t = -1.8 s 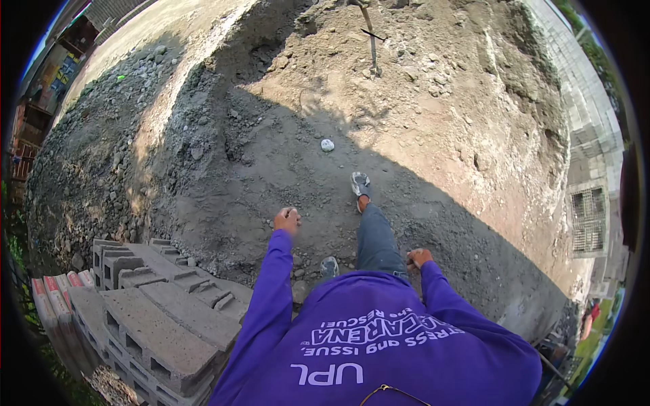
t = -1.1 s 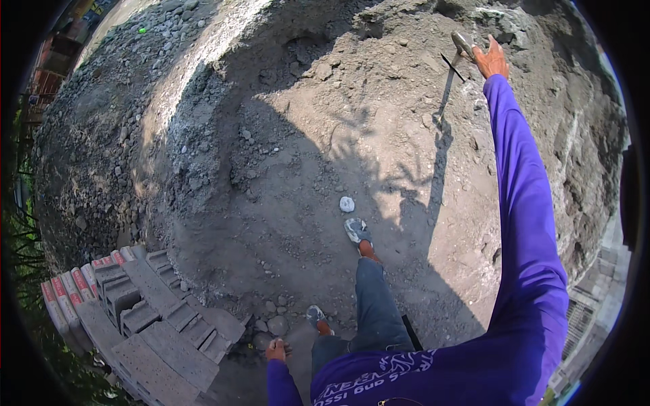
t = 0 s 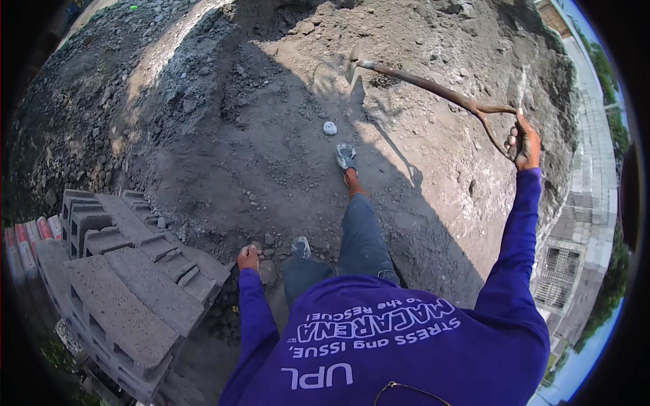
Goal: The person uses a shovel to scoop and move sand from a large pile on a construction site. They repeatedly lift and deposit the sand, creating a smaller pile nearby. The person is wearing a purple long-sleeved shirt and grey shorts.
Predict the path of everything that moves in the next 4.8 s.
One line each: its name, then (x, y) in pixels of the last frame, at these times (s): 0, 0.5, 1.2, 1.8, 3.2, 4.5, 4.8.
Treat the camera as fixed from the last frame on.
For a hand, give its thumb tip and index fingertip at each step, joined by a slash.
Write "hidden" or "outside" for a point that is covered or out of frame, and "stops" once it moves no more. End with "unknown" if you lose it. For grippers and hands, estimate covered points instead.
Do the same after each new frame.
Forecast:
metal shovel with D-handle: (432, 87) (298, 295) (301, 321) (305, 375) (282, 352) (281, 361) (276, 363)
large grey rock: (267, 272) (267, 272) (267, 272) (275, 323) (271, 362) stops
left hand: (252, 245)/(253, 244) (289, 288)/(300, 288) (300, 291)/(293, 289) (308, 358)/(296, 352) (279, 331)/(268, 328) (281, 346)/(274, 342) (272, 344)/(267, 344)
right hand: (520, 110)/(517, 121) (330, 347)/(328, 343) (340, 387)/(337, 392) outside (318, 396)/(315, 402) outside (319, 405)/outside

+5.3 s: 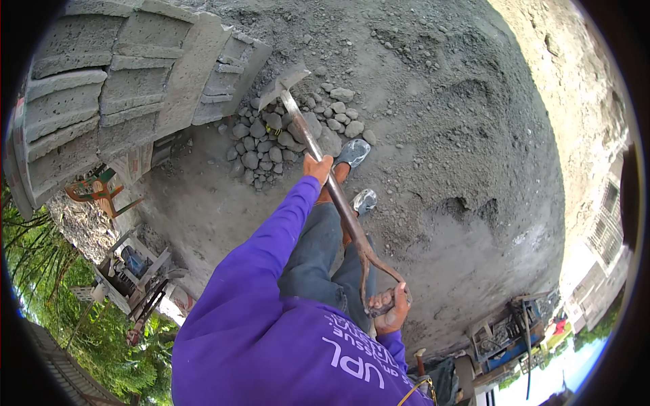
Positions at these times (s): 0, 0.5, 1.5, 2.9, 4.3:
metal shovel with D-handle: (331, 185) (355, 223) (423, 189) (383, 161) (486, 129)
large grey rock: (308, 126) (320, 160) (320, 149) (302, 156) (464, 12)
left hand: (329, 156)/(320, 157) (357, 197)/(342, 194) (403, 155)/(388, 160) (360, 158)/(359, 161) (495, 132)/(491, 141)
right hand: (404, 284)/(395, 295) (406, 314)/(395, 322) (519, 279)/(518, 266) (478, 139)/(478, 149) (547, 179)/(538, 183)

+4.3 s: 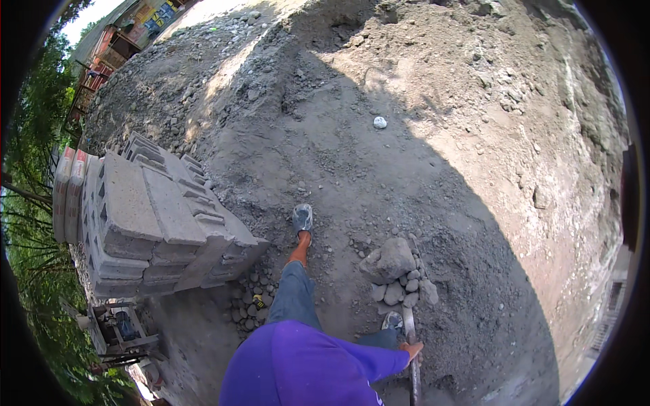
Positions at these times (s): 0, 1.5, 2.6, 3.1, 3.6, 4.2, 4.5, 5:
metal shovel with D-handle: (412, 340) (335, 209) (360, 156) (353, 159) (306, 205) (301, 284) (287, 280) (290, 309)
round white stone: (380, 123) (380, 123) (380, 123) (362, 152) (315, 181) (307, 205) (305, 215) (285, 251)
oblong grey stone: hidden (229, 130) (229, 130) (229, 130) (237, 178) (256, 253) (268, 250) (276, 275)
left hand: (422, 341)/(418, 348) (358, 196)/(359, 203) (384, 150)/(383, 160) (371, 156)/(375, 161) (333, 192)/(335, 196) (324, 250)/(328, 253) (312, 268)/(314, 271) (315, 274)/(319, 276)
right hand: (465, 377)/(458, 379) (325, 298)/(310, 240) (343, 226)/(343, 176) (342, 227)/(358, 181) (282, 277)/(276, 229) (301, 377)/(274, 346) (276, 355)/(258, 320) (271, 387)/(254, 358)

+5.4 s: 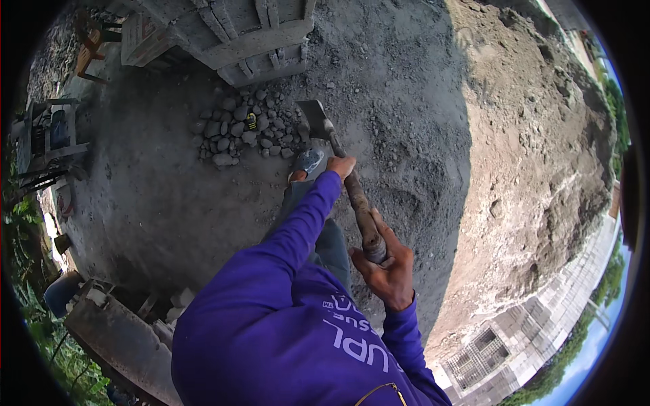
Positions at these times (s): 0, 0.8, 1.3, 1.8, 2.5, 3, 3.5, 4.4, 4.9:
metal shovel with D-handle: (351, 183) (251, 199) (229, 168) (216, 200) (214, 200) (233, 173) (239, 218) (244, 185) (251, 207)
round white stone: (323, 105) (279, 147) hidden hidden (278, 175) stops
yellow and black wrapper: (251, 121) (251, 121) (251, 121) (231, 134) (186, 141) (116, 154) stops
left hand: (354, 159)/(349, 161) (281, 179)/(282, 186) (258, 142)/(260, 149) (248, 181)/(242, 177) (245, 183)/(239, 175) (262, 157)/(256, 155) (271, 199)/(268, 202) (279, 169)/(276, 177) (284, 195)/(277, 198)
right hand: (359, 253)/(376, 212) (206, 278)/(215, 234) (199, 260)/(183, 218) (176, 289)/(164, 247) (171, 287)/(165, 243) (196, 266)/(185, 225) (196, 312)/(189, 267) (208, 274)/(197, 229) (205, 293)/(204, 252)

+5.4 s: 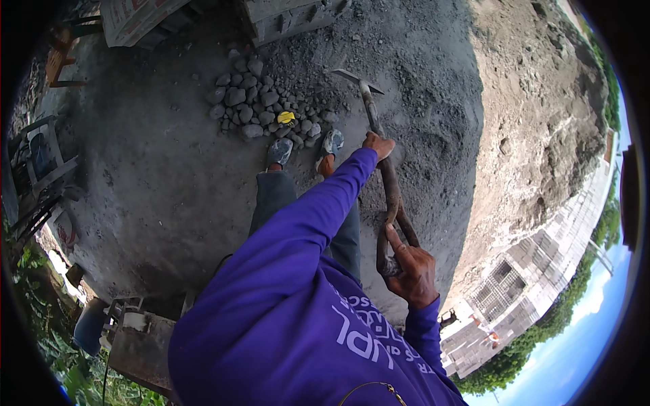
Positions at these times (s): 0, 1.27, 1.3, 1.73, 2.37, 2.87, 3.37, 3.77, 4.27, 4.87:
metal shovel with D-handle: (385, 162) (395, 184) (390, 181) (334, 161) (382, 179) (410, 188) outside hidden (487, 73) (415, 134)
round white stone: (314, 130) (314, 130) (314, 130) (285, 123) (330, 112) (408, 138) outside hidden hidden hidden
yellow and black wrapper: (286, 118) (286, 118) (286, 118) (262, 112) (301, 83) (404, 104) hidden hidden hidden hidden
oblong grey stone: (330, 117) (330, 117) (330, 117) (289, 106) (344, 91) (427, 131) hidden hidden hidden hidden
left hand: (390, 143)/(372, 141) (393, 175)/(392, 178) (383, 169)/(383, 172) (318, 144)/(317, 147) (366, 152)/(363, 155) (416, 192)/(412, 194) outside outside (452, 54)/(444, 56) (384, 111)/(376, 120)
right hand: (387, 266)/(392, 225) (472, 232)/(472, 237) (466, 226)/(466, 231) (403, 194)/(403, 195) (431, 232)/(430, 232) (426, 290)/(423, 290) (504, 100)/(500, 100) unknown

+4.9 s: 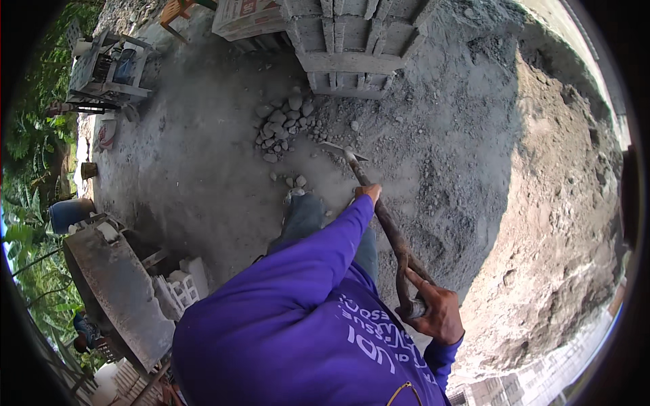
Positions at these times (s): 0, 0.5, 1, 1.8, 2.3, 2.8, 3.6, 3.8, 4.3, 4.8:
metal shovel with D-handle: (379, 208) (291, 146) (252, 181) (267, 200) (301, 188) (288, 191) (290, 229) (271, 236) (295, 232) (377, 260)
left hand: (378, 186)/(371, 193) (297, 122)/(290, 125) (274, 176)/(267, 168) (290, 193)/(284, 183) (325, 180)/(319, 170) (313, 185)/(308, 178) (315, 232)/(315, 221) (300, 237)/(297, 225) (323, 225)/(318, 223) (375, 231)/(374, 234)
right hand: (398, 313)/(412, 270) (277, 212)/(267, 180) (214, 258)/(218, 224) (222, 276)/(233, 240) (250, 256)/(265, 222) (231, 263)/(243, 229) (223, 256)/(249, 240) (210, 270)/(232, 253) (243, 284)/(262, 258) (399, 349)/(405, 346)

